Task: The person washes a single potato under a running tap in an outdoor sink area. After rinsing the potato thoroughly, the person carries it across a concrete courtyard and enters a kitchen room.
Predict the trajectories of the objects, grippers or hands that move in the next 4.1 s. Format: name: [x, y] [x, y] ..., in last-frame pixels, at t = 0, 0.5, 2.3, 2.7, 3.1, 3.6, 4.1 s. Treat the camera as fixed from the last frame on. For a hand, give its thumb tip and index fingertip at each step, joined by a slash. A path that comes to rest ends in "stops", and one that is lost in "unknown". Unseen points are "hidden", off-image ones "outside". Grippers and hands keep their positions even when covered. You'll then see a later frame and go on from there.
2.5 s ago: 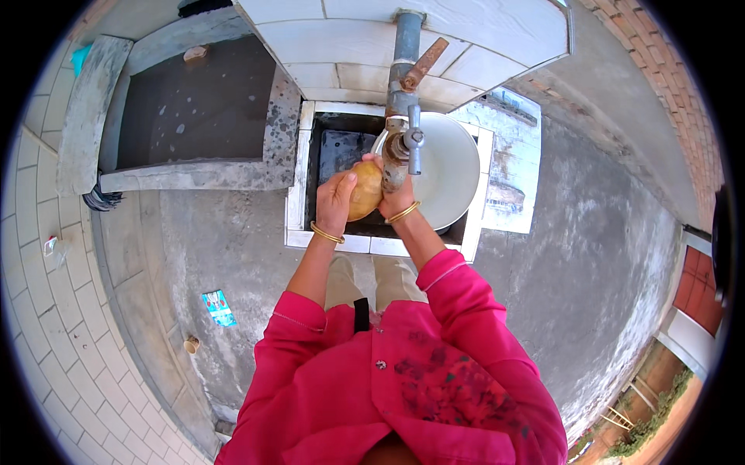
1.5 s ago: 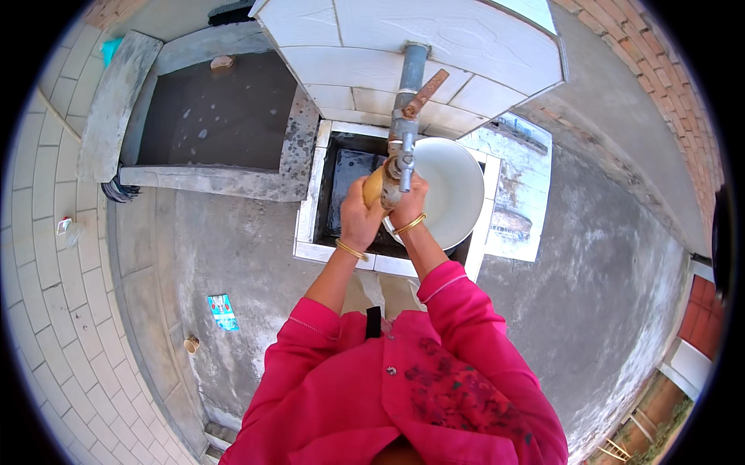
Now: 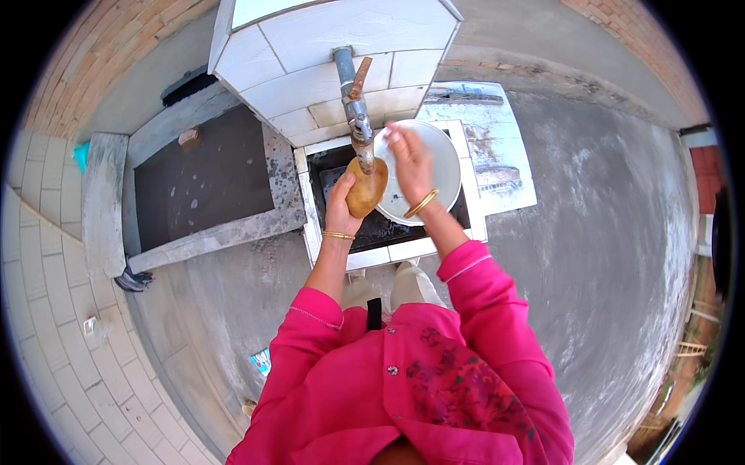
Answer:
yellow-brown potato: [367, 187] [369, 179] [565, 313] [590, 350] [584, 414] [564, 464] outside
grey metal tap handle: [360, 123] [358, 116] [513, 266] hidden hidden hidden hidden
left hand: [347, 176]/[358, 165] [348, 164]/[367, 156] [570, 313]/[571, 305] [586, 353]/[598, 343] [584, 416]/[589, 412] [567, 464]/[565, 464] outside
right hand: [387, 137]/[384, 129] [370, 141]/[369, 122] [562, 343]/[560, 336] [562, 402]/[573, 403] [561, 432]/[563, 435] outside outside

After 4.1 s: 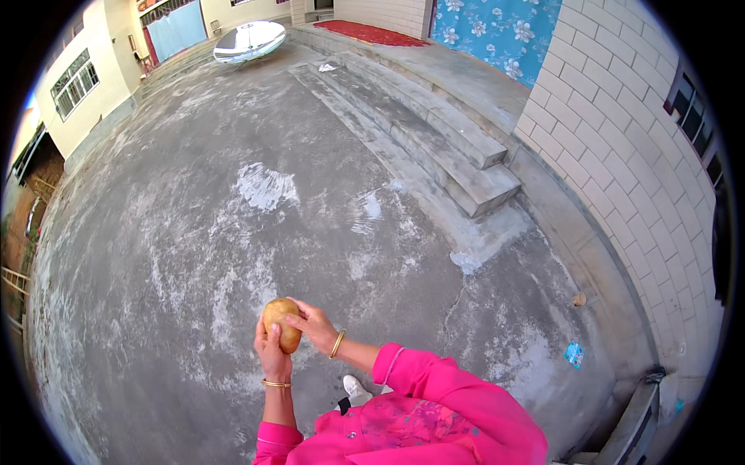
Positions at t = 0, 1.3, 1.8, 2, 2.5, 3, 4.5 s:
yellow-brown potato: [283, 323] [216, 122] [208, 93] [204, 88] [203, 68] [197, 68] [182, 67]
left hand: [273, 324]/[268, 310] [214, 121]/[214, 120] [206, 93]/[205, 92] [201, 88]/[200, 89] [184, 74]/[186, 73] [183, 72]/[183, 70] [180, 67]/[180, 69]
right hand: [284, 316]/[284, 299] [216, 116]/[220, 118] [206, 90]/[210, 91] [202, 86]/[205, 86] [204, 64]/[204, 67] [198, 64]/[197, 67] [182, 65]/[182, 67]

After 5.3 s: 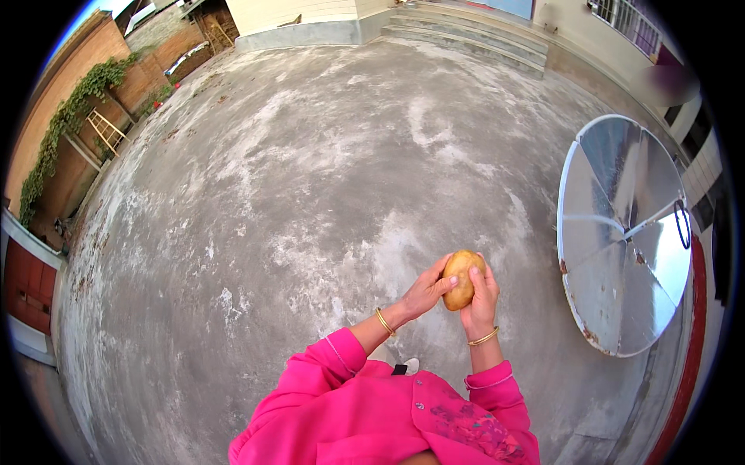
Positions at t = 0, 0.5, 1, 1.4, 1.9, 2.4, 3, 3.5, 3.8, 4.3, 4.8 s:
yellow-brown potato: [462, 279] [493, 156] [522, 109] [531, 88] [558, 82] [578, 80] [600, 85] [617, 94] [623, 97] [643, 112] [657, 122]
left hand: [455, 279]/[454, 254] [489, 150]/[488, 144] [520, 103]/[518, 104] [530, 83]/[528, 84] [557, 79]/[558, 81] [576, 76]/[578, 79] [599, 83]/[601, 86] [616, 92]/[617, 95] [623, 95]/[623, 98] [643, 110]/[644, 113] [656, 120]/[656, 122]
right hand: [474, 268]/[476, 254] [500, 146]/[499, 144] [527, 102]/[527, 104] [535, 82]/[534, 84] [562, 78]/[563, 82] [581, 77]/[582, 81] [603, 83]/[605, 87] [619, 92]/[621, 96] [626, 95]/[627, 98] [645, 110]/[646, 115] [658, 120]/[659, 125]

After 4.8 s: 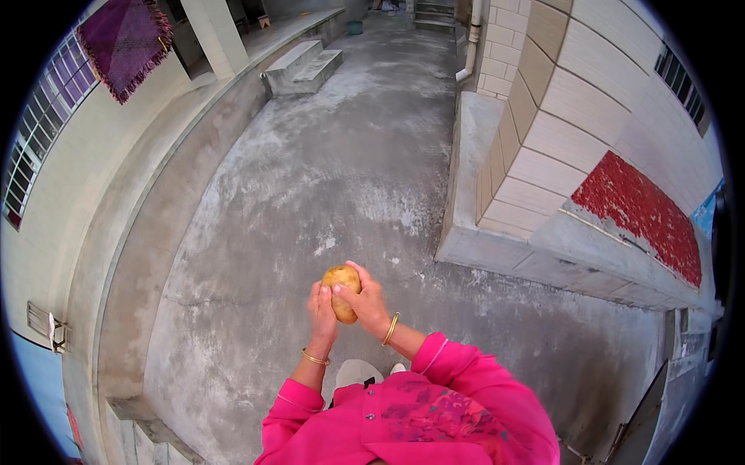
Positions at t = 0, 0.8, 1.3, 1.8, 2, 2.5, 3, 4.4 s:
yellow-brown potato: [342, 292] [357, 102] [356, 53] [360, 33] [357, 26] [338, 18] [319, 18] [268, 11]
left hand: [322, 286]/[334, 284] [349, 101]/[350, 99] [357, 54]/[352, 52] [357, 33]/[356, 33] [354, 26]/[353, 26] [329, 24]/[330, 25] [309, 31]/[305, 30] [270, 10]/[268, 13]
right hand: [337, 286]/[346, 263] [355, 94]/[362, 93] [356, 47]/[359, 50] [358, 28]/[361, 30] [356, 22]/[359, 25] [337, 16]/[337, 17] [317, 17]/[319, 17] [269, 10]/[269, 12]

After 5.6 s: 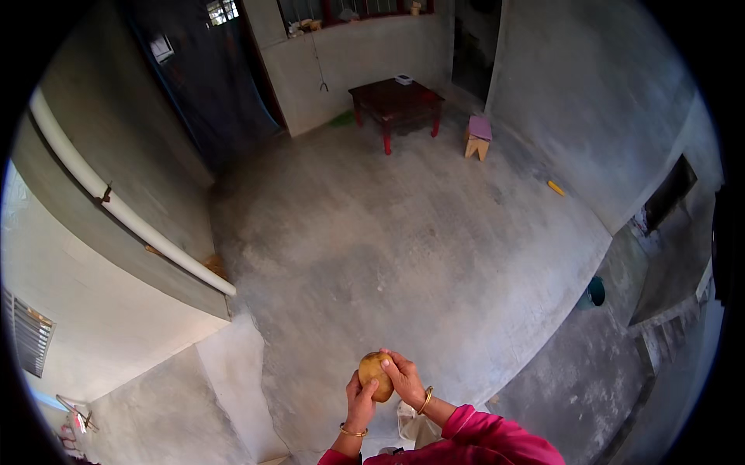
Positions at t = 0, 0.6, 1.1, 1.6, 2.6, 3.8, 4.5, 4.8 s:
yellow-brown potato: [376, 375] [292, 273] [274, 162] [237, 135] [230, 90] [199, 69] [210, 78] [228, 61]
purple leaf-patterned door curtain: [209, 79] [209, 79] [209, 79] [209, 79] [209, 79] [178, 83] hidden hidden
left hand: [373, 380]/[372, 368] [288, 281]/[288, 268] [268, 163]/[274, 158] [233, 133]/[237, 135] [228, 89]/[229, 90] [198, 68]/[197, 69] [208, 77]/[209, 79] [224, 60]/[227, 61]
right hand: [383, 362]/[380, 353] [293, 255]/[293, 254] [281, 144]/[273, 153] [241, 123]/[235, 133] [244, 81]/[244, 84] [231, 54]/[230, 55] [241, 58]/[240, 59] [249, 54]/[249, 55]

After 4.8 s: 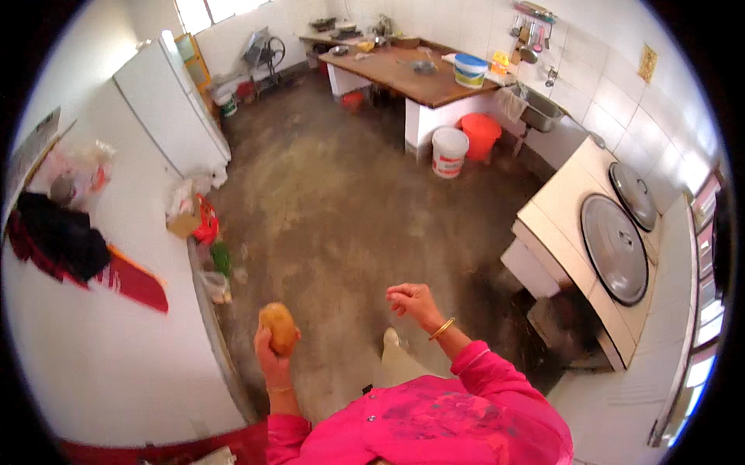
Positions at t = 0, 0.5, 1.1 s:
yellow-brown potato: [278, 328] [248, 239] [291, 118]
left hand: [260, 330]/[270, 317] [238, 236]/[242, 232] [287, 115]/[291, 116]
right hand: [392, 293]/[387, 291] [342, 180]/[339, 183] [359, 121]/[359, 124]

